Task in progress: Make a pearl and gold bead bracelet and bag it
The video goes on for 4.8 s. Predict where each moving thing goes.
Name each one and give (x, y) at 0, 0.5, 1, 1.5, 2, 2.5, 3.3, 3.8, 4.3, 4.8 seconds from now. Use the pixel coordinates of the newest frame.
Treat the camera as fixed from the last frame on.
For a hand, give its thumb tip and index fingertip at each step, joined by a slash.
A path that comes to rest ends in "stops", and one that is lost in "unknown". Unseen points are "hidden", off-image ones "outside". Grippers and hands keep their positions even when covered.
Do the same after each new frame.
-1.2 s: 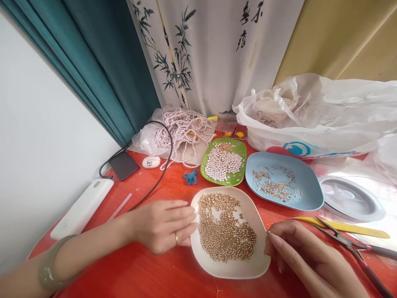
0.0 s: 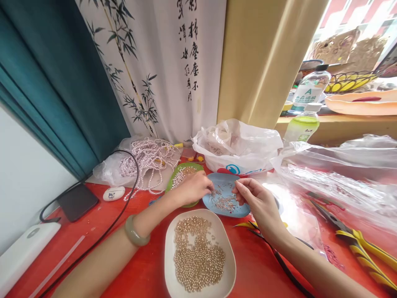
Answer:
thin beading wire: hidden hidden hidden hidden hidden hidden (222, 191) (222, 192) (196, 171) (193, 170)
small gold bead: (236, 182) (231, 186) (231, 188) (232, 189) (233, 189) (231, 189) (227, 197) stops
left hand: (210, 192)/(214, 192) (210, 191)/(214, 191) (208, 190)/(212, 195) (209, 193)/(212, 196) (211, 191)/(211, 193) (214, 194)/(214, 196) (225, 188)/(223, 188) (225, 189)/(222, 185) (195, 173)/(197, 172) (192, 172)/(193, 171)
right hand: (237, 181)/(236, 188) (231, 185)/(231, 189) (232, 190)/(231, 193) (233, 191)/(233, 193) (234, 191)/(232, 193) (233, 191)/(231, 195) (227, 197)/(228, 205) stops

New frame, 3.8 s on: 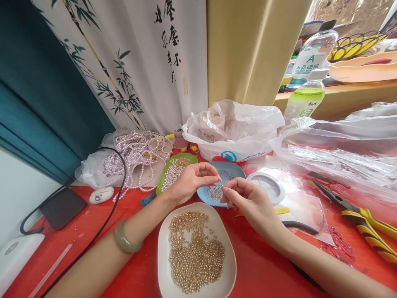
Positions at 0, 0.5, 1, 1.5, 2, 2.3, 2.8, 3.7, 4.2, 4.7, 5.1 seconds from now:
thin beading wire: (218, 182) (189, 161) (187, 161) (186, 153) (210, 169) (212, 170) (211, 169) (209, 171) stops
left hand: (220, 179)/(217, 175) (188, 163)/(189, 162) (185, 163)/(187, 162) (186, 151)/(187, 152) (209, 160)/(205, 163) (212, 161)/(207, 165) (213, 162)/(207, 166) (208, 163)/(205, 166) (209, 166)/(205, 167) (211, 165)/(207, 168) (211, 164)/(207, 168)

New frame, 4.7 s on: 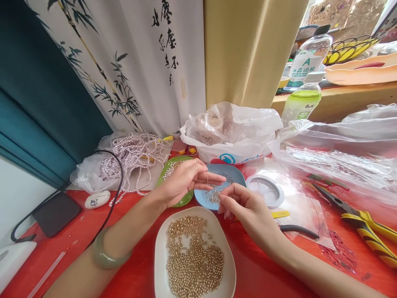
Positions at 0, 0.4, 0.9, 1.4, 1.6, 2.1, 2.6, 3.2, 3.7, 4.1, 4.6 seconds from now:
thin beading wire: (208, 177) (209, 177) (211, 178) (212, 177) (212, 177) (216, 176) (229, 201) (228, 196) (228, 202) (226, 207) (224, 207)
small gold bead: (219, 194) (218, 196) (218, 196) (217, 195) (216, 195) (222, 188) (230, 180) (227, 179) (226, 195) (223, 201) hidden
left hand: (209, 168)/(205, 171) (209, 167)/(205, 171) (211, 169)/(208, 172) (212, 168)/(209, 173) (213, 169)/(210, 174) (217, 167)/(215, 172) (239, 191)/(235, 190) (229, 191)/(227, 193) (230, 201)/(231, 207) (224, 207)/(223, 215) (221, 207)/(221, 213)
right hand: (220, 195)/(223, 205) (219, 198)/(222, 206) (220, 197)/(223, 205) (219, 198)/(221, 208) (218, 197)/(219, 207) (224, 190)/(224, 200) (232, 182)/(231, 190) (235, 184)/(226, 185) (229, 194)/(223, 203) (228, 205)/(219, 206) (232, 211)/(220, 203)

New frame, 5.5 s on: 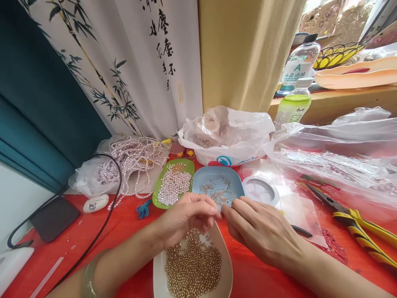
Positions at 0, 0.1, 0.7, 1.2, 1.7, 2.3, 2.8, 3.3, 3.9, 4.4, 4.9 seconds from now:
left hand: (216, 210)/(217, 216) (217, 210)/(218, 216) (218, 212)/(219, 219) (219, 214)/(222, 219) (219, 215)/(225, 215) (220, 217)/(224, 216) (219, 217)/(227, 216) (217, 214)/(221, 216) (217, 214)/(220, 218) (210, 214)/(216, 215) (213, 216)/(219, 221)
right hand: (231, 215)/(231, 224) (231, 213)/(232, 225) (234, 214)/(233, 227) (233, 215)/(235, 229) (235, 214)/(234, 227) (235, 214)/(236, 228) (236, 214)/(234, 228) (234, 214)/(234, 227) (228, 215)/(223, 215) (233, 215)/(234, 226) (231, 219)/(232, 227)

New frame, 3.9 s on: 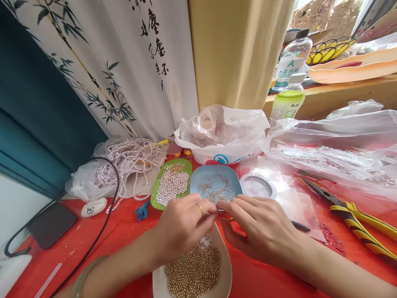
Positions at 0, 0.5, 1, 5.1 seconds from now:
left hand: (214, 213)/(217, 217) (207, 213)/(214, 214) (211, 215)/(216, 219) (217, 218)/(219, 228)
right hand: (225, 213)/(221, 213) (230, 213)/(232, 224) (228, 217)/(230, 225) unknown

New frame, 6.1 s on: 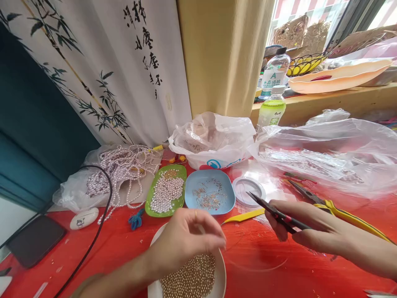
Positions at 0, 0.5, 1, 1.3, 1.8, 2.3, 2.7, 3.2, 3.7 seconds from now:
small black-handled pliers: (282, 219) (295, 288) outside (313, 238) (301, 241) stops
yellow and black long-nose pliers: (329, 209) (329, 209) (329, 209) (329, 209) (331, 215) (302, 217) (274, 219) (258, 207) (258, 205)
thin beading wire: (233, 258) (259, 223) (263, 219) (246, 204) (236, 194) (228, 187) (231, 188) (237, 198) (236, 198)
left hand: (225, 242)/(225, 242) (252, 215)/(255, 215) (264, 218)/(255, 210) (249, 204)/(245, 201) (238, 194)/(235, 192) (230, 188)/(227, 187) (233, 189)/(231, 188) (241, 197)/(239, 198) (240, 196)/(239, 197)
right hand: (285, 228)/(279, 235) outside/(283, 293) outside/(278, 295) (316, 244)/(304, 227) (333, 225)/(350, 230) unknown

